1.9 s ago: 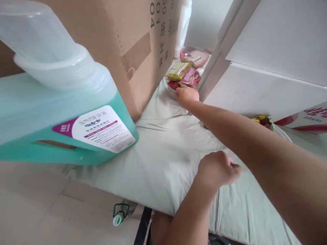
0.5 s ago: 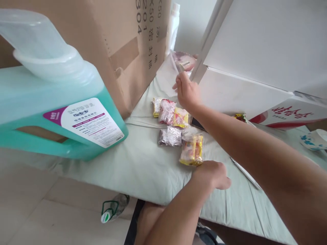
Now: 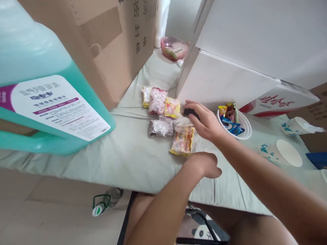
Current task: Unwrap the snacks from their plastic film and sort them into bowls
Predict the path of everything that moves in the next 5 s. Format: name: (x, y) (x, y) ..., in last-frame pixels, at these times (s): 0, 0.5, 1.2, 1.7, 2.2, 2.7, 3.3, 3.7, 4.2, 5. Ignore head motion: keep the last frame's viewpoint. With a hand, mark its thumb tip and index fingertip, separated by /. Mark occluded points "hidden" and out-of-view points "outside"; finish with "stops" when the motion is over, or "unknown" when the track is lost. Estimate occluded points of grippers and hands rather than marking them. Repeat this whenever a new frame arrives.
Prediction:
clear plastic container: (171, 60) (174, 70) stops
film-wrapped red snack bundle: (157, 101) (157, 101) (157, 101) (157, 101) (155, 99) (180, 101) stops
bunch of yellow snack bars: (183, 140) (192, 133) (215, 141) (212, 138) (211, 141) (219, 138) (221, 142) (219, 148) (212, 133) (214, 135)
clear plastic film: (183, 136) (192, 132) (214, 139) (210, 137) (209, 140) (216, 137) (218, 141) (216, 147) (209, 133) (211, 135)
white craft knife: (235, 160) (235, 160) (235, 160) (235, 160) (235, 160) (235, 160) (235, 160) (235, 160) (240, 150) (234, 150)
left hand: (220, 177)/(215, 178) (229, 139)/(206, 149) (181, 76)/(182, 80) (206, 106)/(202, 108) (168, 89)/(167, 87) (233, 151)/(220, 141) (236, 154)/(217, 132) (231, 164)/(221, 142) (222, 149)/(218, 138) (218, 151)/(221, 141)
right hand: (189, 115)/(182, 108) (196, 158)/(192, 148) (221, 155)/(221, 147) (219, 155)/(218, 146) (219, 157)/(218, 149) (222, 155)/(225, 147) (235, 152)/(239, 140) (235, 159)/(229, 156) (241, 153)/(236, 153) (233, 146)/(227, 153)

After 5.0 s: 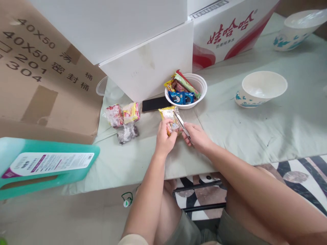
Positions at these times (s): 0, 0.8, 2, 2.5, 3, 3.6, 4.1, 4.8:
bunch of yellow snack bars: (170, 119) hidden (176, 144) (171, 141) (176, 120) (180, 125) (179, 127) (172, 137)
clear plastic film: (170, 119) hidden (168, 136) (162, 135) (167, 123) (173, 126) (179, 123) (170, 144)
white craft knife: (183, 126) (173, 133) (204, 121) stops
right hand: (181, 122)/(180, 131) (177, 133)/(179, 142) (183, 140)/(180, 140) (188, 139)/(185, 140) (195, 124)/(190, 116) (193, 127)/(187, 119) (198, 115)/(189, 112) (181, 134)/(169, 128)

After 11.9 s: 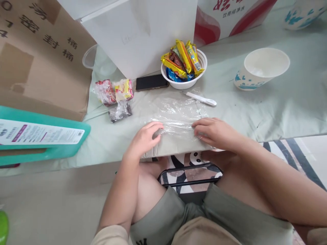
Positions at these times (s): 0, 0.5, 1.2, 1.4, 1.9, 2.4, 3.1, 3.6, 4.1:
clear plastic film: (176, 119) (178, 115) (176, 114) (175, 117) (175, 120) (180, 117) (185, 117) (180, 118) (185, 130)
left hand: (160, 135)/(166, 130) (154, 122)/(152, 120) (150, 115)/(145, 113) (144, 110)/(141, 114) (146, 108)/(143, 110) (157, 112)/(153, 105) (170, 113)/(174, 113) (167, 120)/(172, 114) (167, 122)/(170, 112)
right hand: (200, 136)/(194, 137) (205, 111)/(208, 109) (203, 105)/(202, 110) (205, 105)/(204, 110) (205, 107)/(204, 114) (212, 102)/(210, 111) (202, 119)/(197, 116) (191, 134)/(189, 121) (193, 122)/(195, 107)

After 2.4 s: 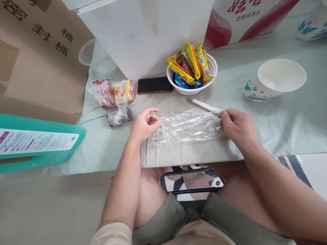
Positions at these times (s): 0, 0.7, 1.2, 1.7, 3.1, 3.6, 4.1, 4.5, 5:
clear plastic film: (186, 127) (194, 129) (186, 127) (191, 140) (188, 136) (188, 132) (187, 125) (185, 137) (191, 114)
left hand: (162, 120)/(158, 112) (178, 124)/(181, 123) (171, 128)/(177, 122) (172, 130)/(175, 119) (179, 123)/(175, 112) (176, 120)/(174, 122) (178, 121)/(170, 109) (181, 125)/(177, 108) (189, 113)/(181, 113)
right hand: (222, 113)/(219, 122) (213, 132)/(206, 128) (197, 146)/(195, 130) (199, 132)/(202, 116) (202, 123)/(197, 125) (195, 120)/(195, 112) unknown

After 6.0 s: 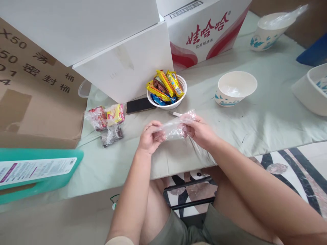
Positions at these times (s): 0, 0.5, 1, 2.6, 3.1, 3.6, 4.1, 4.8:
bunch of yellow snack bars: (166, 85) (166, 85) (166, 85) (166, 85) (166, 83) (207, 67) (270, 47) (282, 26)
clear plastic film: (174, 129) (173, 124) (177, 126) (232, 96) stops
white plastic bowl of snacks: (167, 92) (167, 92) (167, 92) (167, 92) (168, 90) (207, 74) (265, 54) (277, 35)
left hand: (160, 126)/(160, 126) (163, 128)/(159, 120) (178, 126)/(179, 121) (240, 92)/(247, 89) (173, 103)/(163, 87) (209, 89)/(204, 74) (254, 73)/(257, 56) (270, 50)/(275, 31)
right hand: (183, 122)/(180, 121) (179, 127)/(183, 112) (176, 128)/(176, 126) unknown

